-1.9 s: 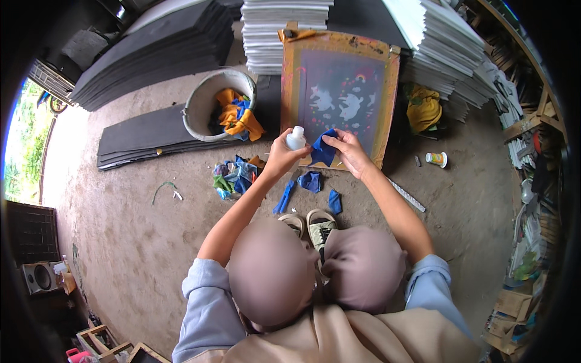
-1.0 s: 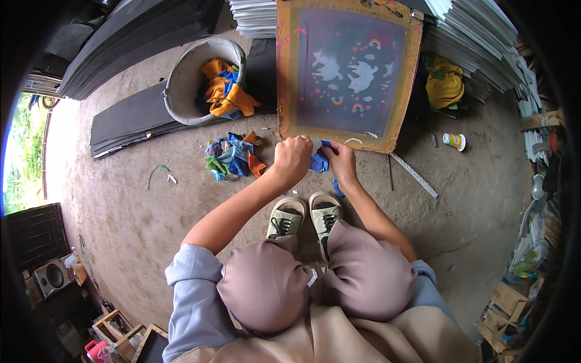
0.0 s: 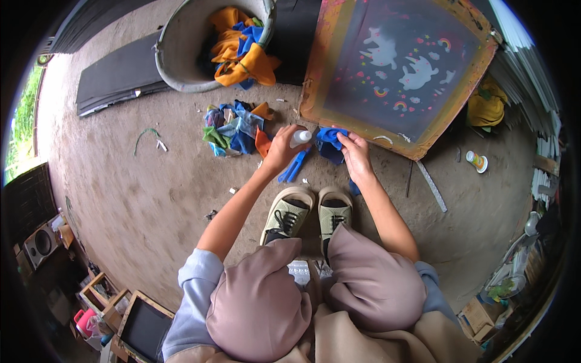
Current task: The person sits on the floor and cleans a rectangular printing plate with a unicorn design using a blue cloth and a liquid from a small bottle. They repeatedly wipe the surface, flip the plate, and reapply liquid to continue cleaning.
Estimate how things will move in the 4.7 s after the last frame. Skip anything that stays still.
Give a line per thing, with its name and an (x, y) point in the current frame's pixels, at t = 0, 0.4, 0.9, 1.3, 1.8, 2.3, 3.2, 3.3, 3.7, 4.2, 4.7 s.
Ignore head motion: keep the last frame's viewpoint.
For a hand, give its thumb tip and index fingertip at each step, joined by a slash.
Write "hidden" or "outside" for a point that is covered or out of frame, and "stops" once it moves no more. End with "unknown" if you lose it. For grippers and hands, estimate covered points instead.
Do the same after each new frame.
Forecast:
blue wiping cloth: (330, 139) (353, 141) (421, 52) (364, 49) (363, 43) (358, 47) (365, 38) (371, 28) (372, 49) (380, 37) (378, 49)
left hand: (308, 147)/(304, 132) (306, 145)/(300, 127) (314, 105)/(306, 87) (315, 89)/(308, 66) (318, 85)/(311, 61) (323, 93)/(318, 50) (317, 92)/(326, 66) (316, 93)/(326, 66) (315, 96)/(325, 70) (315, 116)/(322, 88) (316, 124)/(320, 96)
right hand: (338, 134)/(333, 125) (362, 133)/(363, 127) (422, 47)/(428, 46) (370, 76)/(365, 53) (369, 66)/(366, 42) (369, 64)/(358, 44) (378, 57)/(371, 38) (378, 57)/(369, 37) (373, 68)/(366, 49) (376, 55)/(370, 35) (381, 66)/(373, 49)

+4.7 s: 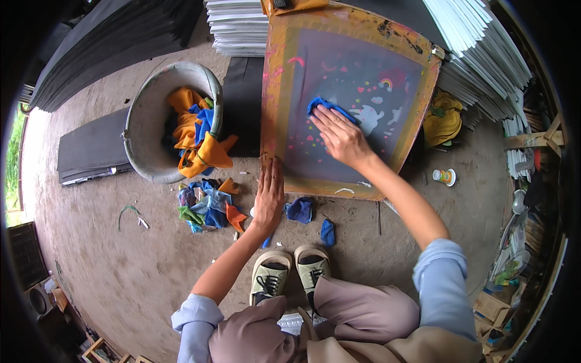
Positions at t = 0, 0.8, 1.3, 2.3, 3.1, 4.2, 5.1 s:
blue wiping cloth: (325, 107) (328, 94) (309, 97) (321, 127) (313, 111) (328, 105) (332, 107)
gray bucket of orange and blue rags: (174, 123) (174, 123) (174, 123) (174, 123) (174, 123) (174, 123) (174, 106)
left hand: (279, 190)/(279, 164) (280, 193)/(279, 169) (281, 193)/(279, 168) (299, 174)/(293, 160) (282, 187)/(278, 165) (232, 195)/(215, 184) (207, 152)/(187, 132)
right hand: (330, 124)/(320, 108) (326, 121)/(327, 97) (332, 115)/(316, 100) (326, 123)/(328, 118) (314, 100)/(317, 98) (335, 112)/(331, 92) (337, 117)/(329, 97)

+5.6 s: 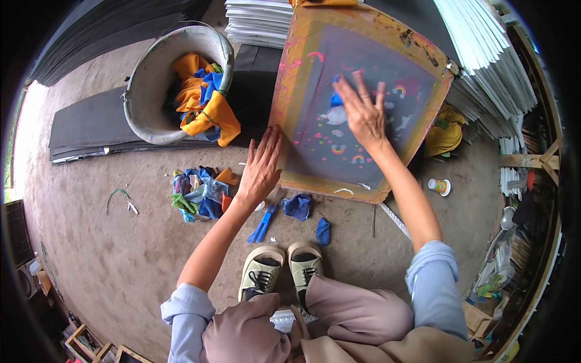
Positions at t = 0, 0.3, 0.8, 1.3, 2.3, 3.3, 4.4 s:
blue wiping cloth: (337, 94) (357, 89) (321, 133) (348, 195) (307, 196) (279, 207) (321, 198)
small white plastic bottle: (260, 206) (260, 206) (260, 206) (260, 206) (260, 206) hidden (296, 207)
left hand: (276, 172)/(282, 135) (274, 173)/(281, 135) (281, 175)/(280, 137) (327, 220)/(333, 173) (295, 190)/(288, 188) (278, 219)/(277, 209) (300, 219)/(300, 194)
right hand: (346, 107)/(335, 89) (351, 109)/(344, 88) (332, 143)/(324, 126) (364, 200)/(362, 189) (319, 193)/(315, 181) (288, 196)/(284, 190) (331, 191)/(326, 184)

